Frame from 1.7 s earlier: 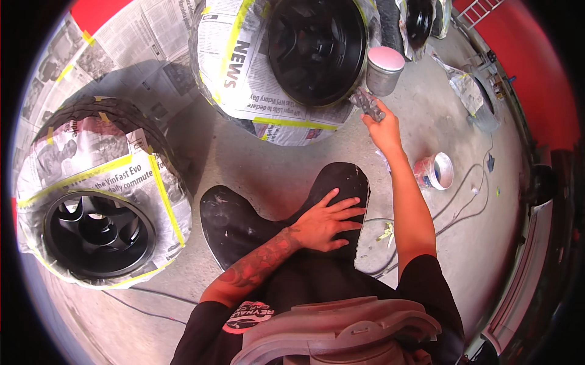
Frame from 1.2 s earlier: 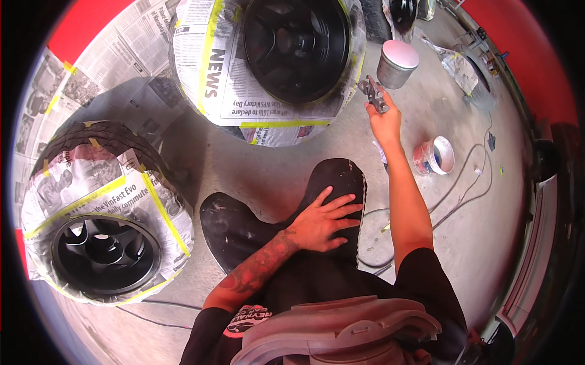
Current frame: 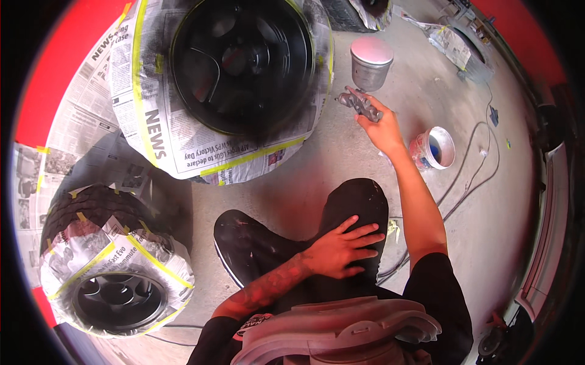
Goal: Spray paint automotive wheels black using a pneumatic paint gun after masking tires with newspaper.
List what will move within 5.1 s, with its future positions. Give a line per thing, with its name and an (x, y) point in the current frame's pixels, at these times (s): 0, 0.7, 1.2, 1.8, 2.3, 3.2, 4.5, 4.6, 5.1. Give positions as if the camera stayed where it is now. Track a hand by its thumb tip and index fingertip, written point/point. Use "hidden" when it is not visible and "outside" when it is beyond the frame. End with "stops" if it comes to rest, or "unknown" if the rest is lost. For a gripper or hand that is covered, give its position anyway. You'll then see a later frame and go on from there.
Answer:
silver spray gun with paint cup: (365, 99) (365, 47) (314, 33) (301, 59) (321, 64) (310, 132) (340, 69) (335, 66) (332, 101)
left hand: (358, 272)/(373, 257) (337, 194)/(331, 175) (271, 243)/(253, 234) (251, 293)/(239, 298) (250, 305)/(240, 310) (242, 294)/(238, 298) (228, 293)/(232, 294) (226, 295)/(233, 298) (221, 296)/(231, 301)
right hand: (357, 119)/(358, 98) (352, 56)/(356, 48) (315, 58)/(300, 38) (301, 77)/(292, 61) (320, 81)/(313, 70) (306, 147)/(306, 126) (334, 81)/(333, 79) (329, 77)/(327, 77) (329, 116)/(325, 103)

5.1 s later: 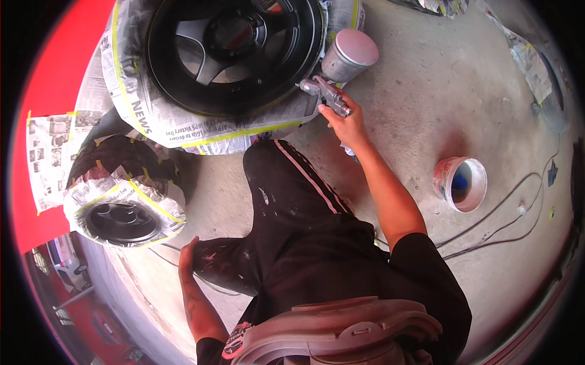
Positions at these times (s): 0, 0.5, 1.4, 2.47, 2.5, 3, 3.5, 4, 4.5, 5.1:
silver spray gun with paint cup: (331, 89) (348, 92) outside (344, 4) (342, 11) outside outside outside outside outside
right hand: (320, 108)/(324, 90) (332, 102)/(341, 89) outside (338, 23)/(340, 6) (336, 32)/(338, 13) (328, 7)/outside outside outside outside (264, 19)/(267, 9)

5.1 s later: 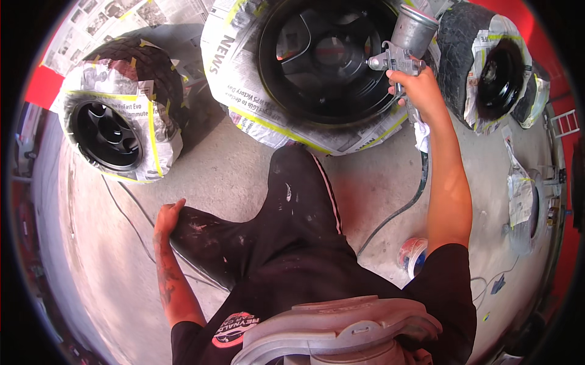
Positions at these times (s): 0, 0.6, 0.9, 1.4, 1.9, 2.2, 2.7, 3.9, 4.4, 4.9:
silver spray gun with paint cup: (399, 57) (389, 47) (387, 53) (381, 97) (363, 111) (391, 78) (372, 69) (331, 113) (311, 149) (392, 135)
left hand: (181, 200)/(180, 214) (176, 202)/(178, 214) (173, 204)/(175, 214) (169, 206)/(171, 214) (175, 207)/(175, 217) (181, 208)/(179, 217) (175, 214)/(178, 216) outside (122, 351)/(131, 350) (110, 339)/(118, 337)
right hand: (389, 72)/(390, 64) (383, 63)/(390, 45) (381, 63)/(388, 45) (372, 113)/(375, 95) (356, 128)/(363, 104) (378, 90)/(390, 71) (354, 83)/(372, 68) (311, 128)/(333, 112) (290, 167)/(305, 151) (376, 143)/(389, 136)

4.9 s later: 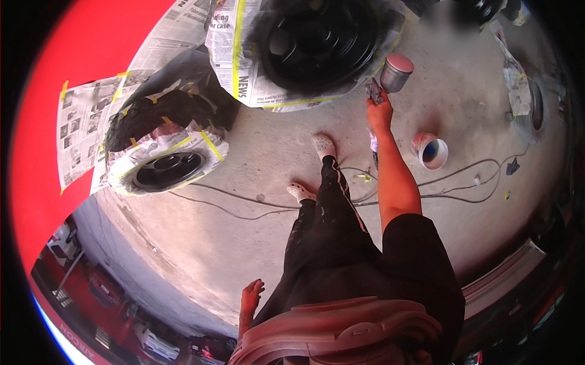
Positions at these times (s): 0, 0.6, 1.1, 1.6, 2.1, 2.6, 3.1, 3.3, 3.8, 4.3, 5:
silver spray gun with paint cup: (378, 89) (393, 76) (355, 53) (366, 203) (410, 247) (456, 290) (481, 295) (486, 296) (530, 249) (561, 193) hidden
left hand: (259, 282)/(259, 280) (261, 281)/(261, 278) (258, 269)/(258, 265) (290, 264)/(293, 260) (317, 313)/(325, 294) (366, 324)/(374, 314) (435, 252)/(431, 241) (384, 222)/(374, 216) (452, 197)/(443, 197) (490, 171)/(482, 166) (506, 203)/(501, 203)
right hand: (368, 98)/(376, 88) (382, 84)/(390, 77) (339, 69)/(346, 56) (361, 218)/(364, 196) (401, 255)/(411, 240) (447, 293)/(456, 283) (478, 296)/(479, 288) (485, 297)/(484, 289) (524, 249)/(527, 243) (555, 201)/(558, 190) unknown

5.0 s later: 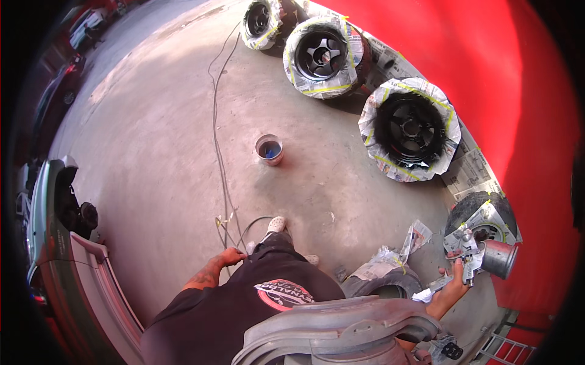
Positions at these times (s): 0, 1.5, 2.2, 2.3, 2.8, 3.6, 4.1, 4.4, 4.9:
silver spray gun with paint cup: (473, 255) (495, 173) (491, 183) (486, 189) (465, 209) (449, 224) (447, 234) (454, 209) (451, 171)
black wheel with newspaper-masked tire: (410, 129) (410, 129) (410, 129) (410, 129) (417, 128) (418, 133) (414, 141) (393, 149) (385, 151)
left hand: (247, 257)/(243, 260) (341, 205)/(332, 208) (413, 132)/(410, 123) (432, 116)/(430, 108) (443, 112)/(439, 106) (440, 110)/(438, 102) (427, 131)/(430, 120) (409, 147)/(414, 134) (396, 144)/(401, 130)
right hand: (460, 261)/(465, 252) (487, 175)/(487, 170) (485, 182)/(485, 180) (480, 188)/(482, 188) (459, 202)/(461, 210) (443, 215)/(449, 228) (439, 227)/(448, 235) (444, 207)/(454, 208) (444, 172)/(454, 169)

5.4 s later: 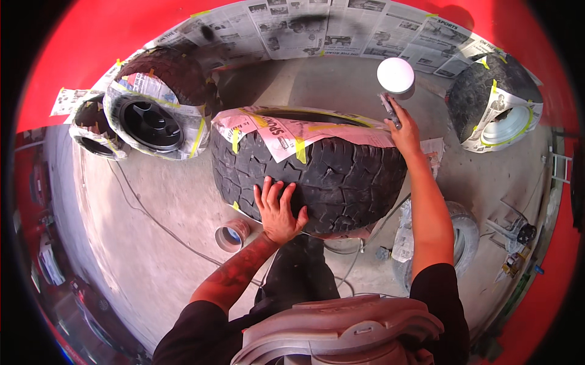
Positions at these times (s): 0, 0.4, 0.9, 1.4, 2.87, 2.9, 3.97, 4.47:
silver spray gun with paint cup: (391, 105) (403, 134) (380, 199) (420, 234) (410, 115) (410, 117) (419, 55) (433, 164)
black wheel with newspaper-masked tire: (308, 172) (307, 153) (322, 135) (321, 127) (313, 144) (313, 145) (319, 93) (317, 88)
left hand: (304, 208)/(291, 184) (291, 180)/(292, 157) (333, 148)/(313, 120) (321, 158)/(314, 117) (278, 184)/(265, 159) (276, 183)/(263, 159) (271, 41)/(274, 32) (280, 14)/(281, 12)
right hand: (386, 122)/(390, 98) (395, 147)/(403, 125) (365, 202)/(383, 194) (406, 232)/(423, 228) (399, 119)/(413, 109) (399, 122)/(413, 114) (407, 61)/(422, 57) (421, 167)/(438, 162)

